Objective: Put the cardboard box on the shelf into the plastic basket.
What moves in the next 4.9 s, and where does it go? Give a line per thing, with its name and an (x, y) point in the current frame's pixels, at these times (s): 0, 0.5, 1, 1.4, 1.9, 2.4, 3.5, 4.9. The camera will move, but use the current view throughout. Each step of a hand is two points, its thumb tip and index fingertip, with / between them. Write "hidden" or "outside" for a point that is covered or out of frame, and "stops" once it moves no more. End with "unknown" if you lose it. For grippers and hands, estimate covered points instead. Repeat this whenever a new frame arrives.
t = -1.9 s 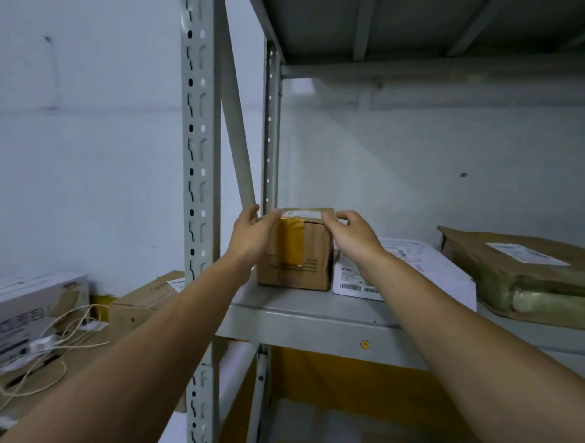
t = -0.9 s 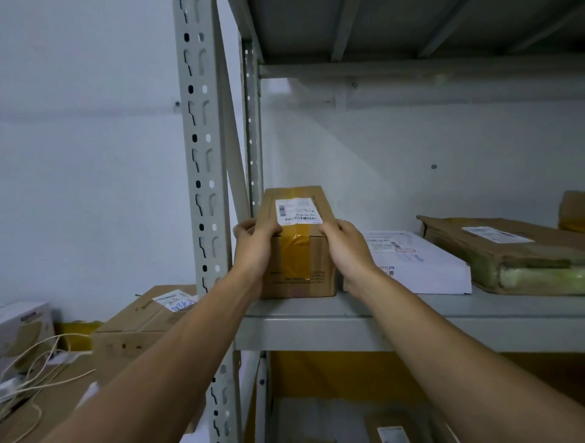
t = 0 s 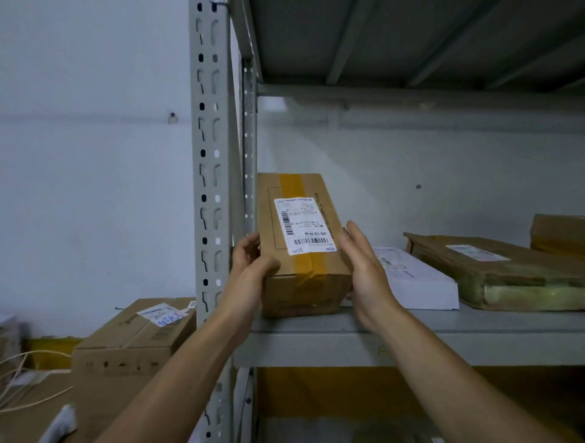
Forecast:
small cardboard box with yellow tape: (301, 243) (309, 236) (311, 238) (311, 242) (312, 237) (306, 236) (279, 261) (285, 262)
left hand: (278, 260)/(264, 232) (281, 275)/(272, 227) (292, 263)/(266, 225) (291, 277)/(264, 236) (288, 263)/(264, 228) (280, 249)/(266, 231) (254, 233)/(228, 227) (361, 272)/(347, 268)
right hand: (336, 228)/(344, 216) (352, 222)/(344, 215) (342, 239)/(343, 214) (349, 256)/(348, 223) (345, 242)/(340, 224) (335, 240)/(328, 232) (294, 256)/(304, 235) (431, 266)/(424, 258)

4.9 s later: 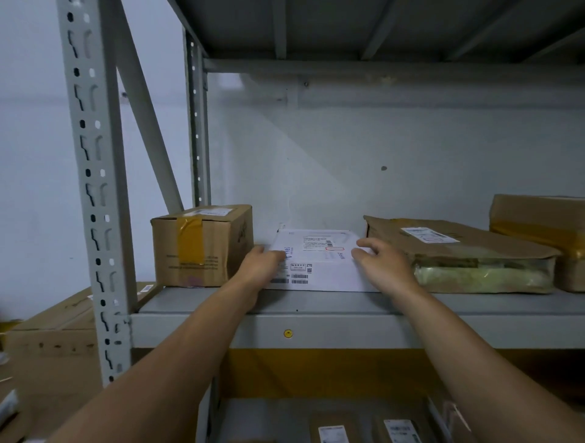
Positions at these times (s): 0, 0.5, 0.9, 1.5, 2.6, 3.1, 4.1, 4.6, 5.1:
white ZTE router box: (317, 259) (322, 260) (315, 257) (332, 231) (340, 202) (334, 210) (476, 307) outside hidden
left hand: (283, 254)/(276, 250) (288, 258)/(287, 260) (287, 256)/(283, 257) (289, 260)/(269, 235) (281, 237)/(266, 219) (279, 238)/(267, 222) (393, 328)/(372, 275) outside unknown
right hand: (356, 248)/(355, 240) (362, 249)/(363, 246) (364, 254)/(363, 240) (361, 249)/(360, 235) (376, 235)/(375, 216) (372, 233)/(368, 222) (554, 338)/(539, 314) unknown

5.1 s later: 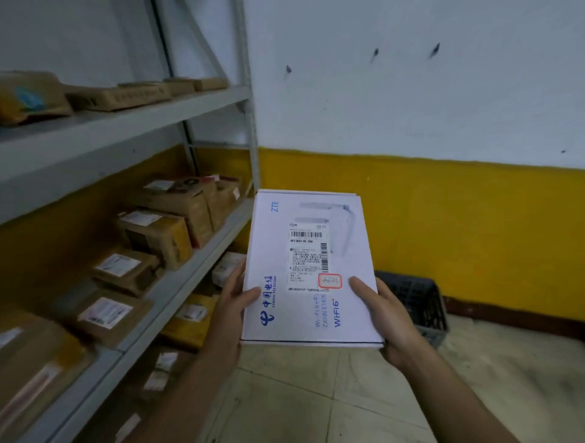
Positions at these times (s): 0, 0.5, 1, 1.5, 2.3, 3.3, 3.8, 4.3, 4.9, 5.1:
white ZTE router box: (310, 269) (373, 247) (404, 236) (395, 244) (400, 274) (383, 323) (377, 320) (372, 326) stops
left hand: (258, 288)/(250, 258) (325, 222)/(332, 228) (400, 230)/(403, 226) (389, 220)/(386, 217) (386, 232)/(379, 232) (368, 295)/(362, 295) (363, 299)/(358, 297) (365, 315)/(358, 307) (370, 298)/(368, 297) (376, 288)/(375, 288)
right hand: (351, 281)/(352, 269) (398, 238)/(397, 238) (426, 223)/(427, 225) (423, 221)/(426, 231) (430, 239)/(430, 243) (407, 300)/(410, 304) (401, 306)/(402, 308) (394, 320)/(398, 318) (395, 310)/(398, 308) (395, 300)/(396, 299)

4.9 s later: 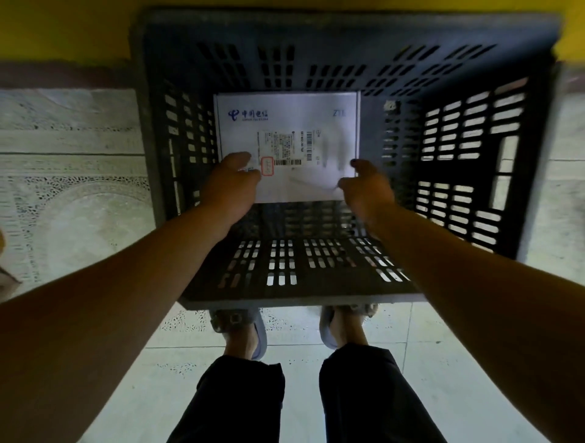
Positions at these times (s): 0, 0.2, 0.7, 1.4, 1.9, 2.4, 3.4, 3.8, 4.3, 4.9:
left hand: (253, 167)/(248, 149) (261, 164)/(260, 148) (161, 311)/(181, 257) unknown
right hand: (342, 181)/(351, 156) (344, 184)/(349, 157) (322, 276)/(322, 217) unknown

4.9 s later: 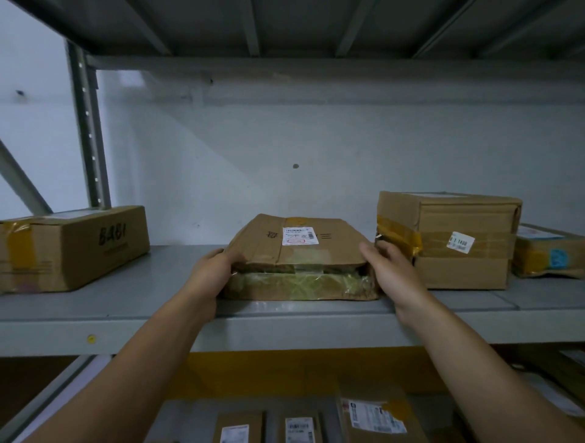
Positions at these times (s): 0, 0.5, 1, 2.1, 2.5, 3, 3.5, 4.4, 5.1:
large flat cardboard box: (300, 256) (295, 252) (298, 227) (295, 195) (296, 194) (298, 196) (318, 205) hidden hidden
left hand: (246, 257)/(251, 259) (239, 237)/(247, 248) (237, 235)/(228, 219) (218, 248)/(209, 215) (222, 249)/(209, 216) (222, 234)/(214, 214) (212, 254)/(217, 222) unknown
right hand: (362, 240)/(366, 240) (359, 253)/(362, 235) (364, 235)/(360, 228) (368, 228)/(373, 209) (368, 228)/(374, 210) (372, 223)/(380, 208) (407, 241)/(419, 220) unknown

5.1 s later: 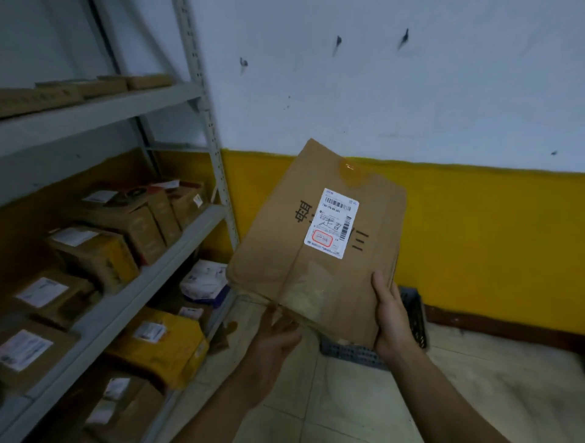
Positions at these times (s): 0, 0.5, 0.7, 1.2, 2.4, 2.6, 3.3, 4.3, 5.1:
large flat cardboard box: (322, 245) (353, 231) (370, 235) (389, 237) (379, 285) (375, 292) (380, 312) (379, 319) (379, 302)
left hand: (295, 334)/(283, 299) (325, 250)/(315, 245) (336, 245)/(332, 239) (352, 236)/(348, 231) (352, 284)/(349, 277) (349, 291)/(347, 286) (351, 313)/(350, 304) (356, 322)/(349, 313) (362, 296)/(363, 296)
right hand: (375, 269)/(377, 263) (373, 260)/(387, 262) (410, 252)/(420, 257) (435, 226)/(437, 233) (411, 293)/(414, 298) (405, 300)/(409, 306) (403, 325)/(412, 325) (388, 336)/(388, 328) (390, 313)/(391, 311)

